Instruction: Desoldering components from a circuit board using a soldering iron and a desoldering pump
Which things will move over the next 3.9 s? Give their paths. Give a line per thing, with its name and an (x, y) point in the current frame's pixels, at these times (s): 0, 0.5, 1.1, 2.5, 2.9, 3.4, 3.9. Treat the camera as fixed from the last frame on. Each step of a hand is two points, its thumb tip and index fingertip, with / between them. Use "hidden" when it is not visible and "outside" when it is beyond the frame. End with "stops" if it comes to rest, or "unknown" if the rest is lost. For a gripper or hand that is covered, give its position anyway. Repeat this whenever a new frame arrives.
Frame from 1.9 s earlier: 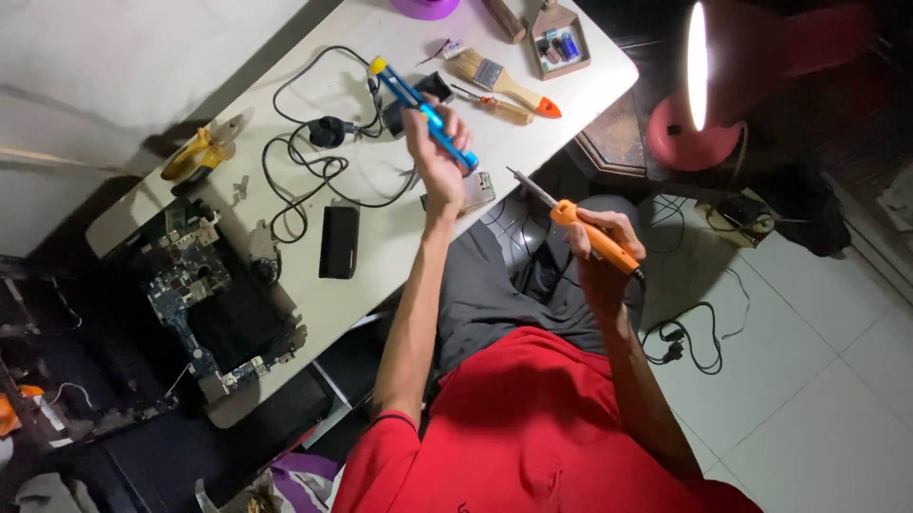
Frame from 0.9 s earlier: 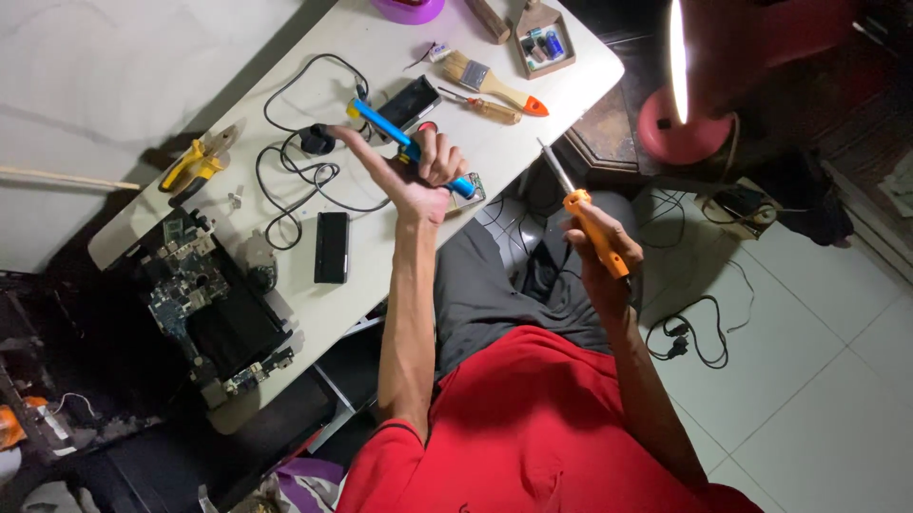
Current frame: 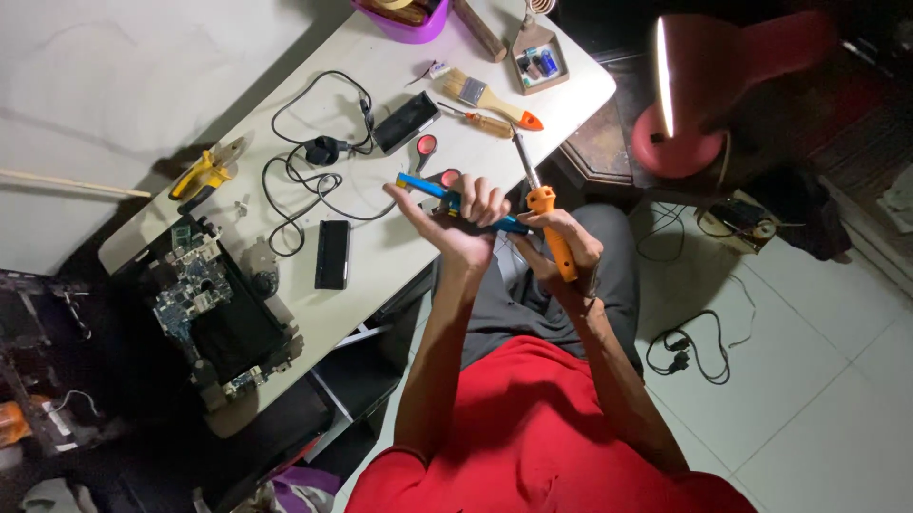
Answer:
blue desoldering pump: (464, 202) (456, 200) (427, 169) (413, 130) stops
orange soldering iron: (546, 215) (539, 216) (580, 204) (565, 190) stops
left hand: (380, 188)/(456, 214) (393, 181)/(448, 187) (390, 155)/(412, 145) (407, 124)/(397, 95) stops
right hand: (500, 232)/(522, 214) (509, 224)/(504, 205) (563, 211)/(582, 176) (564, 192)/(564, 185) stops

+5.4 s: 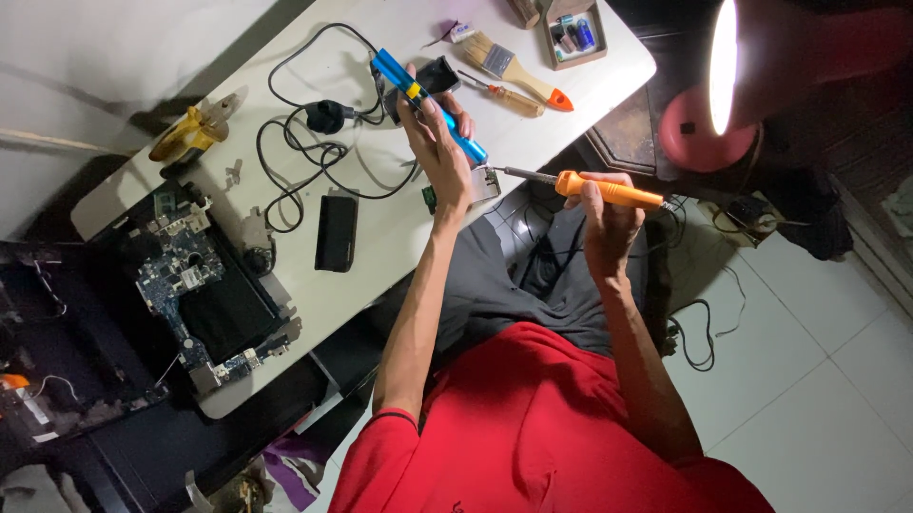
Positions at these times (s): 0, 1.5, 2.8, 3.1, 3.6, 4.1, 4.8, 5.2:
orange soldering iron: (586, 185) (578, 195) (575, 204) (583, 207) (582, 203) stops
right hand: (587, 186)/(586, 180) (578, 196)/(581, 187) (574, 206)/(578, 198) stops

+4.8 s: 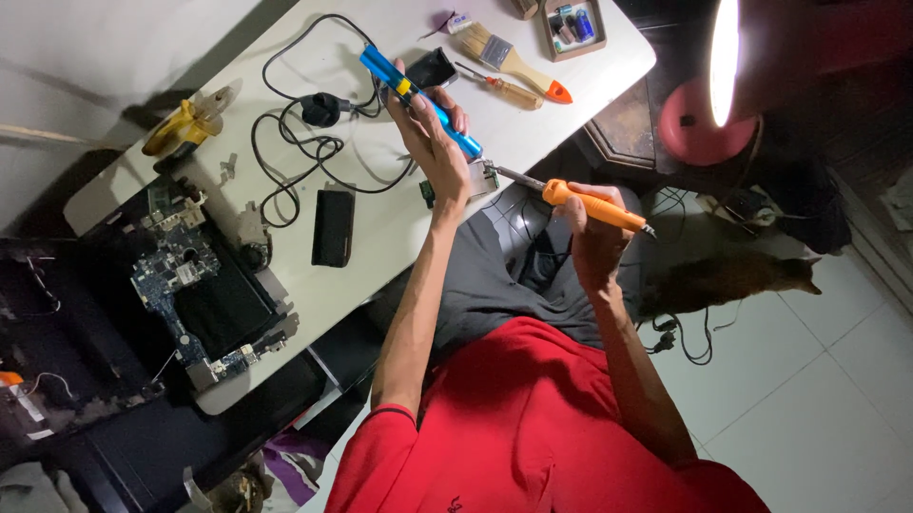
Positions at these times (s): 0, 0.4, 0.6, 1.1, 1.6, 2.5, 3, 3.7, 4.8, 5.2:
blue desoldering pump: (419, 103) (419, 101) (419, 103) (419, 105) (463, 150) (403, 169) (428, 181) (432, 166) (441, 172) (443, 176)
orange soldering iron: (573, 198) (574, 198) (575, 200) (606, 199) (627, 201) (662, 13) outside outside stops
left hand: (418, 98)/(400, 60) (416, 99)/(400, 60) (415, 98)/(399, 61) (408, 94)/(398, 62) (484, 202)/(456, 154) (432, 193)/(410, 171) (458, 207)/(427, 170) (453, 206)/(430, 167) (442, 201)/(434, 167) (444, 201)/(439, 170)
right hand: (571, 201)/(577, 190) (572, 200)/(577, 191) (574, 202)/(579, 191) (596, 204)/(607, 186) (606, 205)/(620, 186) (631, 13)/outside outside (574, 17)/(562, 19) (750, 134)/(769, 138) (763, 137)/(747, 150)

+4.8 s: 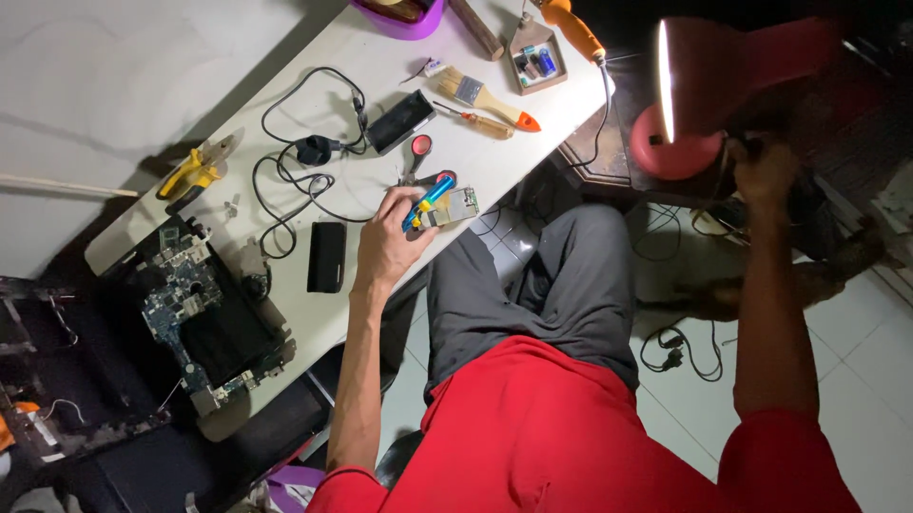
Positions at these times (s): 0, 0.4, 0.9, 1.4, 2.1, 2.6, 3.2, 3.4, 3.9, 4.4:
black magnifying glass: hidden hidden hidden (711, 215) (504, 233) (493, 235) stops
right hand: (735, 143)/(755, 145) (749, 145)/(735, 159) (775, 168)/(767, 171) (714, 252)/(719, 245) (528, 266)/(546, 260) (519, 266)/(537, 262) stops

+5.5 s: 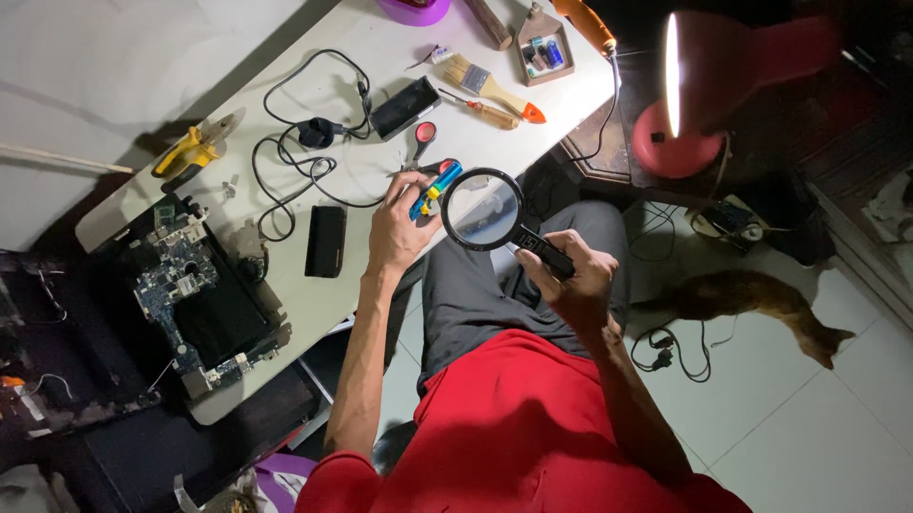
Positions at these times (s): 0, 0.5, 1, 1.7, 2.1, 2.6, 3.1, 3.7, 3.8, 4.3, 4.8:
black magnifying glass: (496, 218) (496, 219) (496, 218) (496, 218) (496, 217) (495, 222) (496, 228) (496, 231) (497, 232) (495, 231) (620, 273)
left hand: (439, 214)/(435, 180) (440, 215)/(435, 181) (440, 215)/(436, 179) (442, 215)/(435, 179) (440, 212)/(438, 179) (438, 208)/(434, 175) (431, 205)/(437, 170) (432, 197)/(444, 162) (430, 198)/(443, 161) (428, 198)/(442, 159) (439, 208)/(436, 161)
right hand: (520, 251)/(540, 245) (521, 252)/(540, 248) (520, 253)/(539, 247) (521, 253)/(539, 247) (521, 251)/(540, 247) (520, 255)/(539, 251) (521, 259)/(540, 255) (524, 264)/(543, 258) (523, 262)/(543, 258) (521, 261)/(541, 256) (624, 307)/(619, 313)

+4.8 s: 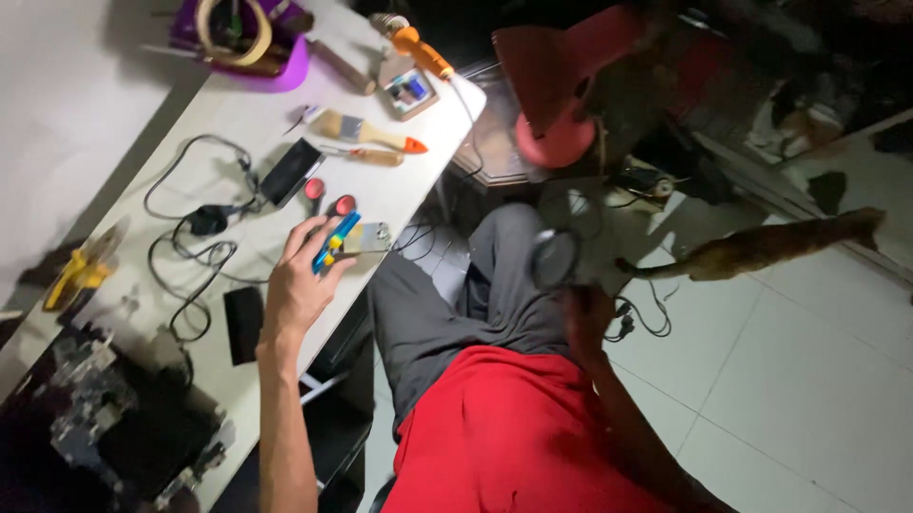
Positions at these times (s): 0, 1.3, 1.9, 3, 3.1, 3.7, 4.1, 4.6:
blue desoldering pump: (335, 242) (291, 190) (324, 182) (323, 189) (323, 187) (335, 190) stops
orange soldering iron: (417, 48) (417, 48) (417, 48) (436, 135) (450, 170) (480, 269) stops
left hand: (356, 264)/(340, 222) (262, 184)/(265, 153) (301, 170)/(305, 145) (309, 176)/(307, 150) (307, 175)/(306, 150) (329, 180)/(319, 151) (326, 184)/(315, 157) (329, 185)/(317, 160)
right hand: (573, 297)/(569, 304) (631, 165)/(633, 151) (426, 152)/(448, 100) (438, 148)/(437, 119) (454, 180)/(458, 150) (490, 273)/(484, 259) stops

